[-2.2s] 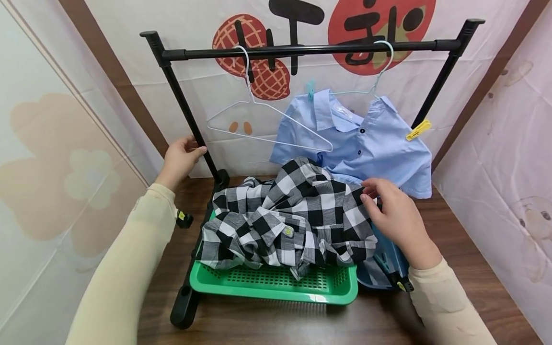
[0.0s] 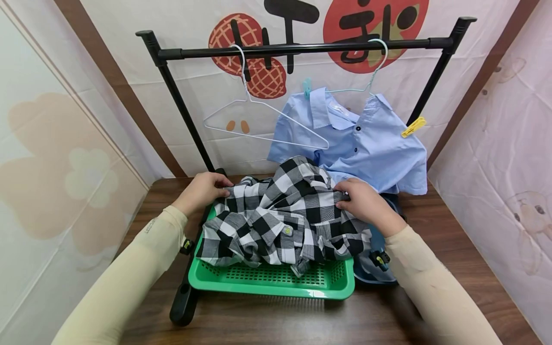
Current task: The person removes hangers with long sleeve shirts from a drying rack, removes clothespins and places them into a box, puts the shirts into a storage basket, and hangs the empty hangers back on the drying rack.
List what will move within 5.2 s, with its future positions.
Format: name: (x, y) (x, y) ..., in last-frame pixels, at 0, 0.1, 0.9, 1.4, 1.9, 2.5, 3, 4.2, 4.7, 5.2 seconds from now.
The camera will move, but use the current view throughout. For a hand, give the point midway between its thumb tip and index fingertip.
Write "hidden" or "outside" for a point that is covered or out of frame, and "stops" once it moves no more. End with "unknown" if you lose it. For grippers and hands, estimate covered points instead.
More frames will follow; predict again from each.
black and white checkered shirt: (288, 218) (288, 218) (285, 218) (292, 224) (290, 230) (289, 229) (290, 229) (290, 237) stops
left hand: (221, 190) (220, 190) (222, 179) (246, 213) (254, 245) (254, 263) (254, 264) (270, 206) (264, 194) (262, 194)
right hand: (323, 197) (323, 197) (325, 185) (313, 208) (301, 230) (294, 253) (296, 265) (298, 211) (296, 195) (295, 195)

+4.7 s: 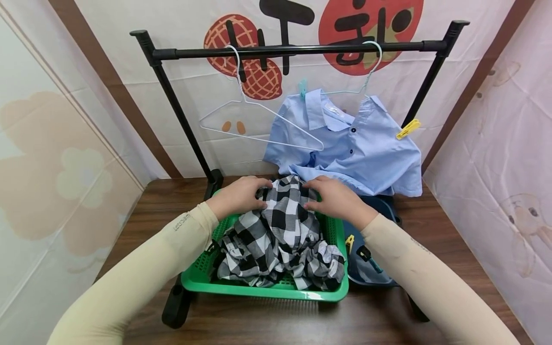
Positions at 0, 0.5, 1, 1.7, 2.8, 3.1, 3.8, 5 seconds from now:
left hand: (259, 195) (257, 195) (253, 189) (245, 193) (246, 264) (248, 269) (250, 262) (251, 261)
right hand: (291, 196) (290, 196) (291, 188) (287, 194) (298, 275) (301, 276) (303, 256) (299, 256)

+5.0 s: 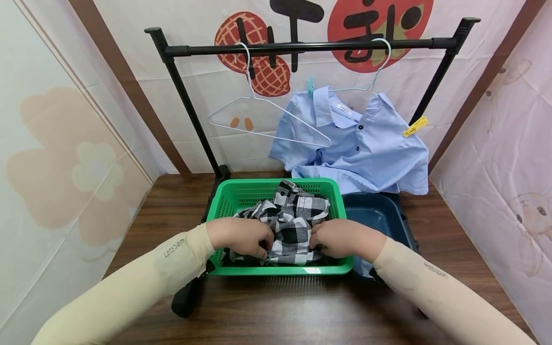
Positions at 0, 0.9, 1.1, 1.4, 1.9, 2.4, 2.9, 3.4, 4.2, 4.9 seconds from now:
black and white checkered shirt: (289, 229) (284, 231) stops
left hand: (257, 253) (258, 219) (254, 205) (245, 188) (225, 162) (198, 135) (176, 119) (176, 107) (184, 108) (185, 111)
right hand: (304, 250) (306, 243) (305, 244) (306, 247) (307, 248) (307, 248) (310, 250) (311, 247) (317, 240) (328, 224)

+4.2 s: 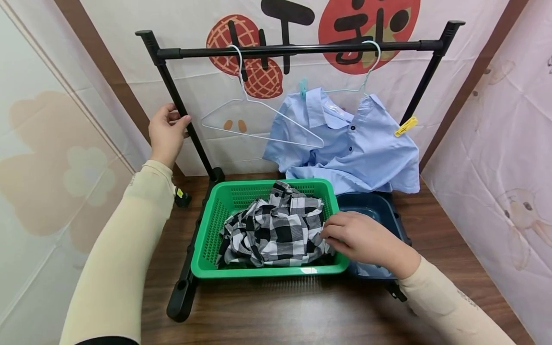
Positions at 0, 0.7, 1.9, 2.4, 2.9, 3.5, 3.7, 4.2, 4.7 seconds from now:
mint green wire hanger: (362, 89) (362, 89) (362, 89) (362, 89) (362, 89) (363, 89) (363, 90) (362, 90) (369, 72)
teal clothespin: (303, 89) (303, 89) (303, 89) (303, 89) (303, 89) (303, 89) (302, 89) (300, 90) (302, 74)
left hand: (177, 111) (178, 114) (180, 118) (181, 119) (182, 120) (183, 122) stops
right hand: (313, 240) (323, 224) (353, 134) (362, 98) (360, 99) (363, 99) (363, 101) (364, 100) (371, 82)

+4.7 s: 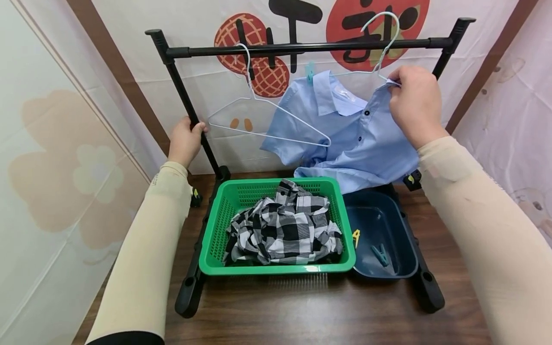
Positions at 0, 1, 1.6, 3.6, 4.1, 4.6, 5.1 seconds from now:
light blue shirt: (351, 131) (346, 163) (341, 175) (294, 166) (295, 190) (290, 200) (289, 205)
mint green wire hanger: (378, 70) (365, 119) (357, 151) (341, 103) (334, 136) (329, 158) (328, 165)
teal clothespin: (310, 72) (298, 125) (296, 156) (228, 122) (244, 146) (250, 157) (252, 166)
right hand: (380, 80) (368, 126) (362, 156) (350, 107) (337, 145) (330, 168) (328, 175)

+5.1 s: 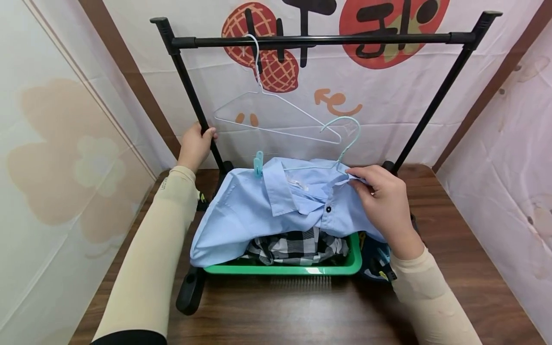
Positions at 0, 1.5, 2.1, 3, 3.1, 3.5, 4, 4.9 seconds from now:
mint green wire hanger: (337, 165) (326, 175) (323, 179) (324, 180) (323, 180) (320, 181) (318, 182) (302, 161)
teal clothespin: (259, 164) (250, 176) (247, 179) (246, 187) (246, 188) (244, 190) (243, 190) (226, 178)
left hand: (202, 129) (198, 129) (224, 151) (230, 198) (231, 199) (231, 203) (228, 200) (211, 189)
right hand: (337, 175) (328, 185) (325, 188) (327, 188) (327, 188) (325, 189) (323, 191) (358, 179)

